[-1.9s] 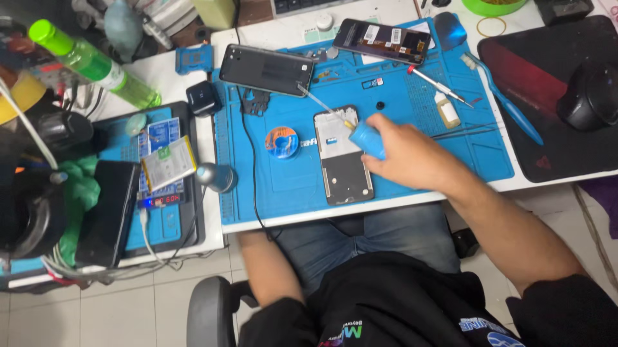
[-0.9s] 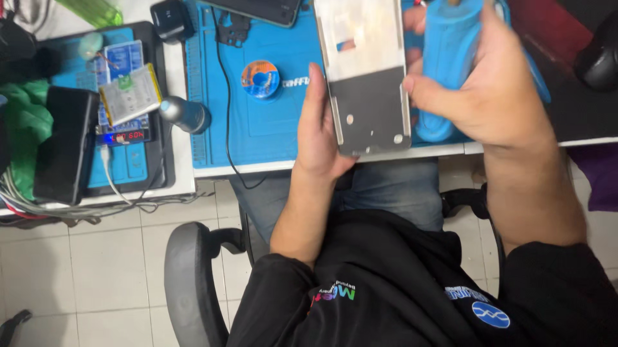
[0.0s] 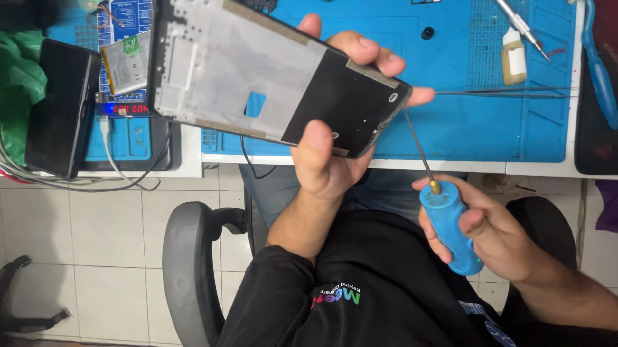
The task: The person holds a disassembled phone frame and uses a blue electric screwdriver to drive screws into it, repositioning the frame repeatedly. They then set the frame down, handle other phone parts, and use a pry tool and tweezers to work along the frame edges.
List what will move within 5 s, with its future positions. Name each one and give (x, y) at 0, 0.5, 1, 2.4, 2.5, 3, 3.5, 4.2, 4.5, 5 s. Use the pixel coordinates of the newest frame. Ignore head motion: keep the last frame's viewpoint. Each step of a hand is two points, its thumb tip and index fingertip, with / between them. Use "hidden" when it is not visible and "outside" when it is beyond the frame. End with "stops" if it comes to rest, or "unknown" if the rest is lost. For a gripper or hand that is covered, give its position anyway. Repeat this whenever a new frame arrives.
black and silver phone frame: (275, 82) (267, 113) (280, 145) (295, 91) (293, 89) (294, 89) (303, 105) (302, 111) (306, 109) (309, 108)
blue electric screwdriver: (448, 222) (442, 221) (440, 217) (489, 129) (488, 127) (488, 128) (459, 196) (458, 193) (461, 193) (463, 189)
left hand: (311, 130)/(317, 38) (348, 107)/(299, 61) (355, 122)/(295, 89) (390, 94)/(349, 46) (390, 93)/(348, 47) (390, 93)/(349, 47) (393, 94)/(356, 61) (397, 100)/(360, 71) (399, 100)/(362, 71) (401, 99)/(364, 63)
right hand: (479, 215)/(419, 188) (468, 215)/(411, 189) (464, 208)/(408, 186) (486, 174)/(515, 59) (484, 173)/(513, 59) (483, 163)/(497, 57) (472, 201)/(437, 157) (473, 198)/(435, 152) (476, 198)/(439, 150) (478, 195)/(445, 144)

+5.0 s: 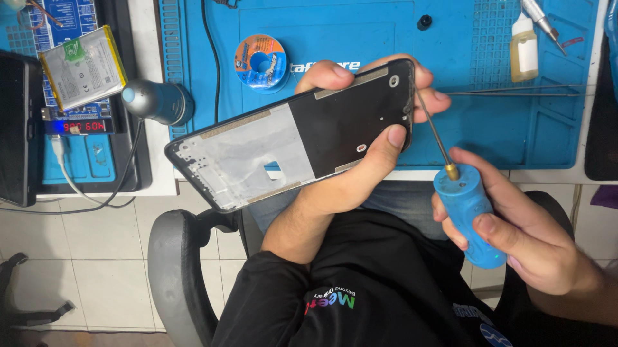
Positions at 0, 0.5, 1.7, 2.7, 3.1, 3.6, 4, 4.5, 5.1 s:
black and silver phone frame: (293, 137) (287, 137) (295, 142) (292, 73) (295, 80) (294, 77) (297, 73) (306, 75) (321, 79)
blue electric screwdriver: (468, 211) (460, 213) (468, 213) (473, 238) (474, 238) (472, 231) (472, 226) (470, 219) (471, 211)
left hand: (399, 125)/(353, 90) (393, 123)/(346, 97) (398, 134)/(363, 97) (180, 89)/(374, 46) (183, 94)/(373, 55) (183, 86)/(371, 55) (188, 78)/(369, 56) (207, 88)/(375, 61) (236, 105)/(390, 70)
right hand: (485, 221)/(450, 158) (477, 224)/(445, 160) (482, 223)/(455, 157) (490, 253)/(453, 187) (492, 250)/(451, 186) (487, 245)/(454, 177) (488, 240)/(458, 172) (486, 231)/(458, 164) (487, 223)/(461, 154)

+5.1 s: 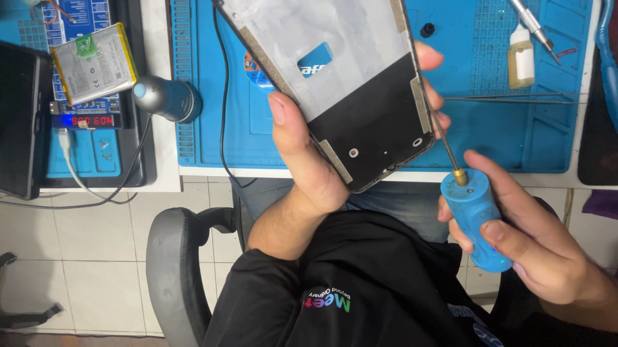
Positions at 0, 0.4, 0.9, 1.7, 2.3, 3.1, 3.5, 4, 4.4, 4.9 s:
black and silver phone frame: (336, 83) (343, 84) (322, 66) (350, 76) (352, 76) (357, 84) (365, 84) (379, 87) (388, 90) (398, 97)
blue electric screwdriver: (474, 215) (475, 207) (469, 211) (469, 207) (468, 198) (467, 206) (471, 202) (478, 198) (483, 193) (488, 185)
left hand: (256, 105)/(401, 76) (269, 109)/(411, 84) (251, 93)/(392, 58) (283, 109)/(415, 67) (285, 104)/(414, 64) (293, 103)/(415, 50) (290, 98)/(415, 50) (309, 108)/(417, 46) (320, 119)/(427, 72) (332, 129)/(435, 67)
right hand: (490, 227)/(465, 159) (489, 218)/(464, 149) (482, 220)/(458, 154) (484, 217)/(460, 148) (481, 211)/(467, 139) (480, 217)/(462, 149) (483, 214)/(465, 144) (493, 215)/(479, 137) (498, 211)/(486, 129) (501, 204)/(495, 120)

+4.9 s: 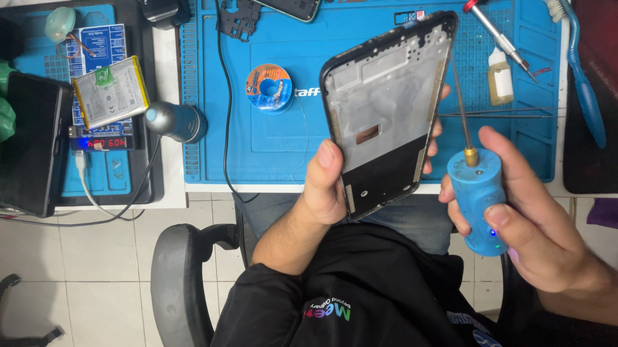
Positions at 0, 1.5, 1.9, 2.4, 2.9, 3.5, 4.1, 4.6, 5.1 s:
black and silver phone frame: (384, 116) (320, 148) (325, 149) (332, 151) (311, 135) (325, 122) (345, 102) (263, 91) (236, 108)
blue electric screwdriver: (478, 196) (515, 208) (510, 203) (499, 196) (504, 96) (510, 85) (505, 96) (451, 222) (442, 239)
left hand: (324, 146)/(419, 88) (285, 100)/(391, 74) (290, 103)/(390, 78) (298, 101)/(392, 80) (269, 91)/(334, 65) (288, 84)/(349, 74) (291, 90)/(353, 66) (258, 122)/(302, 53) (334, 128)/(297, 48)
right hand: (491, 213)/(480, 134) (517, 222)/(504, 166) (517, 216)/(501, 158) (510, 211)/(492, 149) (483, 153)/(562, 2) (495, 142)/outside (511, 121)/outside (465, 222)/(429, 162) (460, 246)/(422, 187)

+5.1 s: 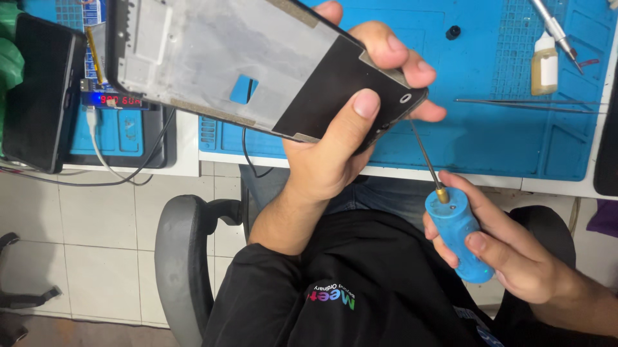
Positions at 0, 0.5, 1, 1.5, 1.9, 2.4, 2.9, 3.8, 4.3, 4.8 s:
black and silver phone frame: (266, 69) (271, 65) (275, 54) (300, 48) (310, 52) (313, 53) (315, 51) (317, 53) (331, 51) (325, 51)
blue electric screwdriver: (457, 230) (457, 227) (462, 222) (467, 221) (468, 224) stops
left hand: (369, 100)/(338, 8) (371, 92)/(336, 18) (344, 89)/(363, 40) (233, 80)/(379, 38) (219, 78)/(373, 48) (224, 82)/(373, 48) (225, 70)/(380, 42) (227, 78)/(378, 56) (240, 76)/(391, 61) (236, 70)/(387, 58)
right hand: (476, 238)/(440, 176) (475, 236)/(444, 176) (479, 231)/(451, 170) (485, 232)/(457, 172) (486, 238)/(459, 173) (486, 238)/(462, 172) (489, 236)/(466, 170) (486, 241)/(463, 175) stops

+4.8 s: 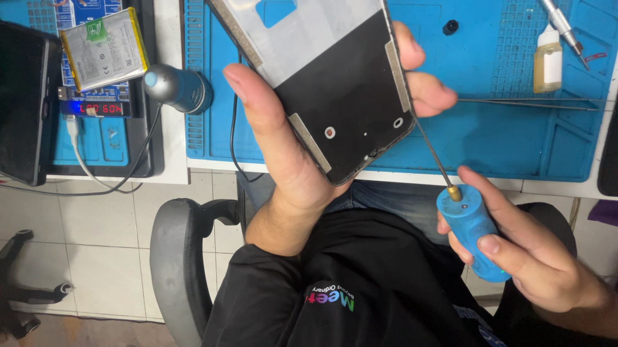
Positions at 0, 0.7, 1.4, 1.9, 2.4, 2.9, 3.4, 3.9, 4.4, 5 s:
black and silver phone frame: (313, 58) (329, 66) (333, 67) (346, 69) (357, 72) (367, 73) (376, 74) (382, 74) (394, 80) (394, 71)
blue electric screwdriver: (469, 227) (474, 225) (476, 223) (477, 220) (479, 218) (482, 217) (484, 216) (488, 215) (494, 214) (485, 219)
left hand: (218, 80)/(380, 63) (239, 103)/(390, 72) (241, 104)/(396, 42) (258, 99)/(407, 48) (271, 101)/(421, 53) (289, 103)/(438, 32) (304, 97)/(447, 40) (310, 94)/(454, 47) (321, 91)/(469, 52) (313, 87)/(432, 61)
right hand: (486, 243)/(463, 175) (491, 241)/(467, 173) (491, 240)/(471, 171) (493, 236)/(473, 167) (497, 235)/(477, 163) (501, 235)/(481, 162) (501, 233)/(482, 161) (504, 231)/(485, 159) (506, 228)/(491, 155) (498, 236)/(485, 165)

